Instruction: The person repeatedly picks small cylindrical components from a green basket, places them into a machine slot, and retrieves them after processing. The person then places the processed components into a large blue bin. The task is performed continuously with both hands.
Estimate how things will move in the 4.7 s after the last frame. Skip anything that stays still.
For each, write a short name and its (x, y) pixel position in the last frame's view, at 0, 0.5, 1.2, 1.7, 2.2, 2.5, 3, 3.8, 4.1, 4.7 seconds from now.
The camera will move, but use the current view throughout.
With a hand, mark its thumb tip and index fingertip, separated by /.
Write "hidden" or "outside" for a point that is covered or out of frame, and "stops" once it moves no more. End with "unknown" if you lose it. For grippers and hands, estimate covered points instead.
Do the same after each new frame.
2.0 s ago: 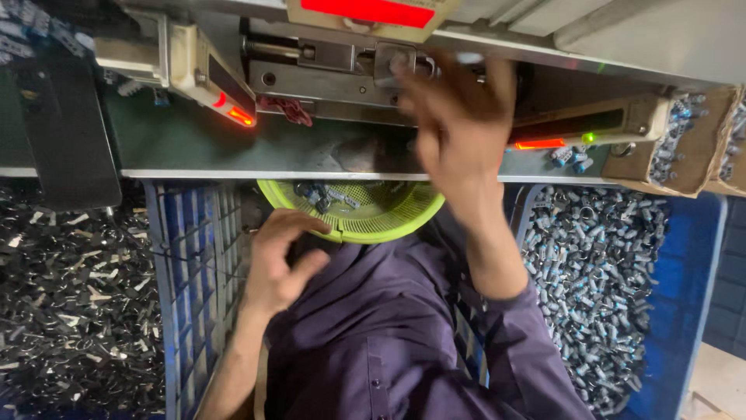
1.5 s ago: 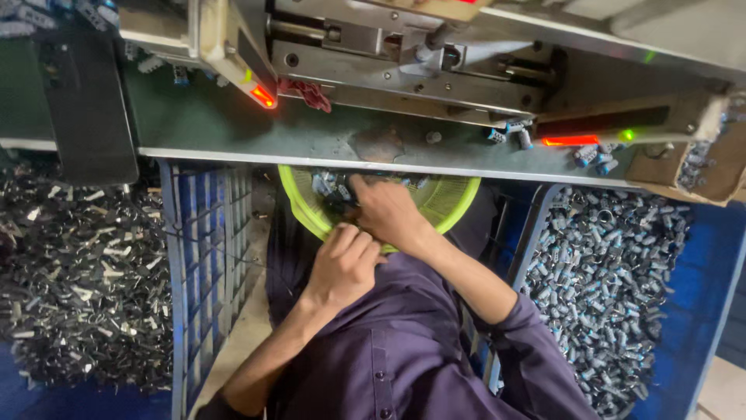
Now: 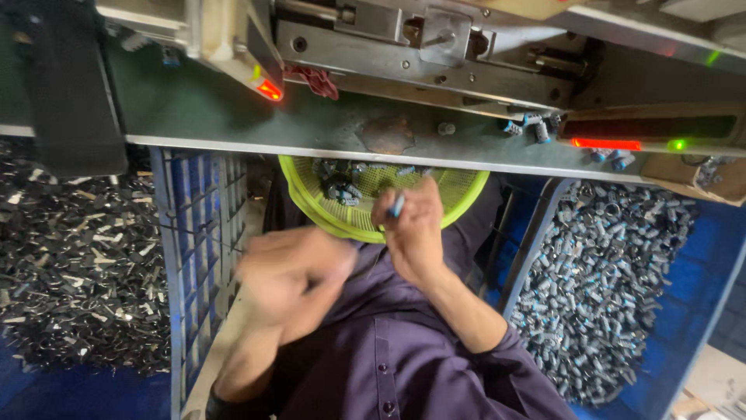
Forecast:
gray and blue cylindrical component: (396, 207) (461, 22) (445, 34) hidden hidden hidden hidden hidden hidden hidden
gray and blue cylindrical component: hidden hidden (352, 221) (387, 212) (445, 172) (465, 26) (453, 40) hidden hidden hidden
gray and blue cylindrical component: hidden hidden hidden hidden (367, 197) (372, 206) (372, 210) (371, 215) (434, 167) (484, 19)
left hand: (327, 275)/(326, 267) (347, 201)/(347, 194) (326, 231)/(335, 221) (378, 212)/(374, 206) (358, 207)/(357, 202) (351, 223)/(360, 222) (351, 225)/(360, 231) (343, 229)/(351, 220) (256, 288)/(268, 256) (386, 268)/(395, 240)
right hand: (394, 207)/(413, 197) (473, 32)/(483, 35) (440, 186)/(438, 196) (398, 213)/(406, 205) (450, 165)/(481, 160) (489, 36)/(487, 33) (405, 173)/(409, 140) (372, 222)/(383, 198) (432, 171)/(448, 162) (486, 19)/outside

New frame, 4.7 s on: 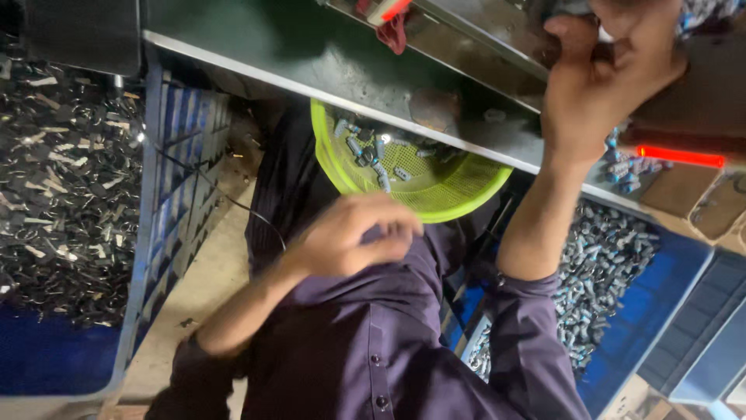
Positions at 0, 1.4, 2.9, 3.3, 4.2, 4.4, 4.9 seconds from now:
gray and blue cylindrical component: hidden hidden hidden hidden hidden (370, 170) (431, 149)
left hand: (404, 248)/(410, 222) (404, 202)/(412, 190) outside outside (324, 148)/(317, 141) (346, 141)/(342, 134) outside
right hand: (571, 9)/outside (408, 194)/(420, 172) unknown

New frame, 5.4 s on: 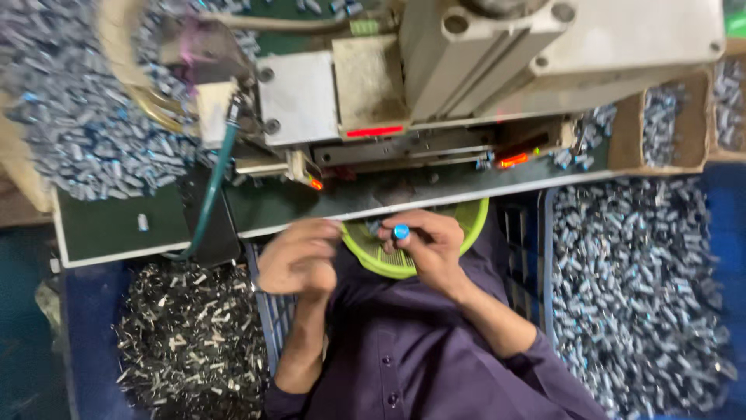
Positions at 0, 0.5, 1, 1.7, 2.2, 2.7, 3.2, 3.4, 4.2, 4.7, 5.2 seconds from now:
gray and blue cylindrical component: (401, 233) (399, 274) (393, 276) (391, 267) (418, 218) hidden hidden hidden (419, 124) hidden hidden
left hand: (312, 251)/(318, 241) (400, 298)/(389, 284) (391, 277)/(384, 287) (363, 295)/(358, 290) (213, 156)/(208, 172) (260, 156)/(227, 115) (278, 153)/(191, 130) (304, 203)/(244, 200) (403, 268)/(394, 259) (413, 264)/(405, 247) (416, 261)/(414, 258)
right hand: (395, 233)/(388, 222) (402, 265)/(395, 252) (397, 263)/(390, 251) (390, 260)/(386, 249) (415, 216)/(412, 206) (442, 152)/(432, 147) (444, 129)/(444, 136) (444, 131)/(432, 129) (414, 248)/(424, 225) (421, 221)/(410, 207) (425, 256)/(428, 241)

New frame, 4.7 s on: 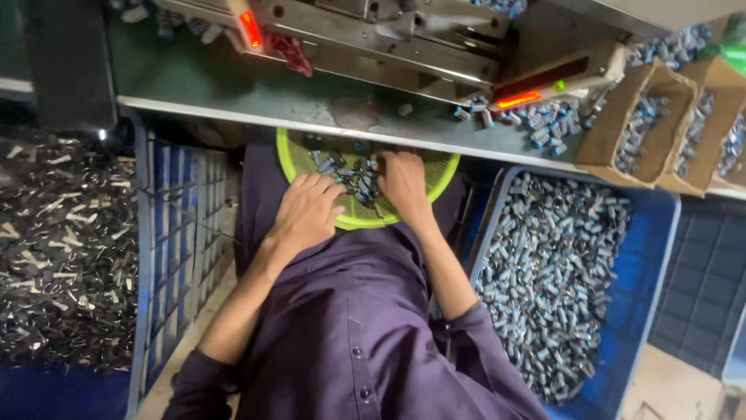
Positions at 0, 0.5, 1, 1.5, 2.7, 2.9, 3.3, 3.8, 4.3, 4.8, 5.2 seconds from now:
gray and blue cylindrical component: hidden (368, 199) (407, 188) (458, 127) (413, 33) hidden hidden hidden hidden hidden hidden
gray and blue cylindrical component: hidden hidden (340, 191) (327, 183) (348, 206) (356, 213) (378, 199) (429, 35) (401, 40) (410, 43) hidden
left hand: (350, 206)/(346, 185) (356, 201)/(355, 196) (329, 195)/(331, 186) (340, 200)/(340, 201) (324, 200)/(309, 158) (334, 194)/(329, 177) (300, 203)/(298, 188) (380, 150)/(374, 137) (387, 171)/(379, 137) (349, 159)/(357, 146) (361, 195)/(363, 171)
right hand: (373, 161)/(365, 141) (367, 200)/(375, 185) (408, 182)/(417, 168) (437, 118)/(457, 109) (349, 189)/(344, 179) (366, 193)/(370, 190) (366, 190)/(385, 176) (428, 33)/(434, 24) (416, 35)/(410, 24) (406, 175)/(413, 151) (382, 194)/(382, 180)

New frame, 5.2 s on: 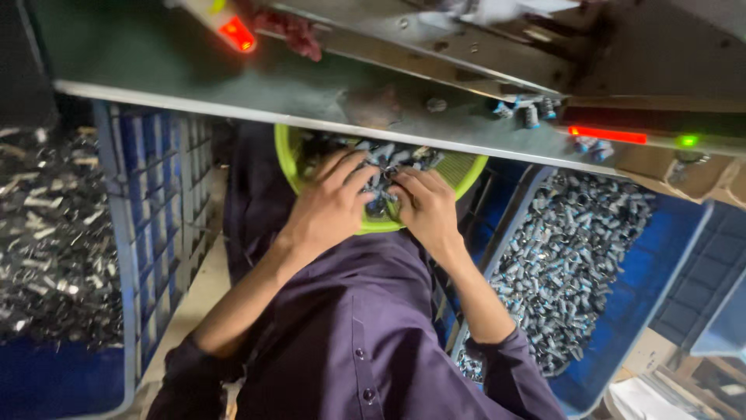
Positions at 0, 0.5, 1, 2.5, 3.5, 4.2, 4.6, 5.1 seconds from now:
gray and blue cylindrical component: hidden (383, 196) (395, 205) (450, 8) hidden hidden hidden hidden
gray and blue cylindrical component: hidden hidden hidden (331, 195) (339, 184) (369, 210) (386, 201) (423, 178)
left hand: (372, 193)/(376, 166) (365, 196)/(364, 184) (377, 216)/(373, 195) (325, 194)/(319, 170) (344, 185)/(332, 181) (349, 203)/(350, 196) (359, 209)/(358, 198) (330, 187)/(332, 184)
right hand: (394, 186)/(396, 172) (385, 202)/(388, 183) (390, 205)/(403, 194) (479, 13)/(479, 10) (347, 210)/(361, 192) (370, 209)/(375, 198) (388, 195)/(412, 191) (424, 188)/(433, 167)

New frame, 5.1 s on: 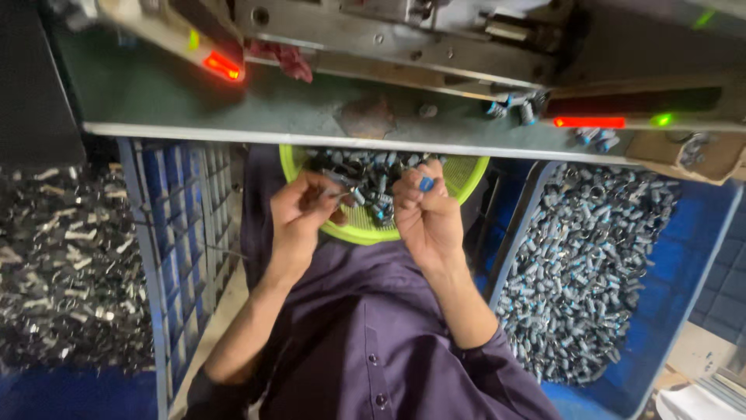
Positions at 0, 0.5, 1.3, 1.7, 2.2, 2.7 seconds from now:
gray and blue cylindrical component: (427, 183) (476, 95) (438, 6) hidden hidden hidden
gray and blue cylindrical component: hidden hidden (349, 203) (370, 201) (394, 189) (425, 8)
left hand: (336, 199)/(338, 196) (353, 217)/(369, 200) (336, 211)/(330, 194) (365, 209)/(355, 194) (348, 220)/(353, 214) (350, 226)/(336, 234)
right hand: (426, 192)/(434, 172) (461, 83)/(497, 84) (357, 207)/(354, 190) (386, 201)/(392, 199) (392, 189)/(413, 185) outside/(437, 1)

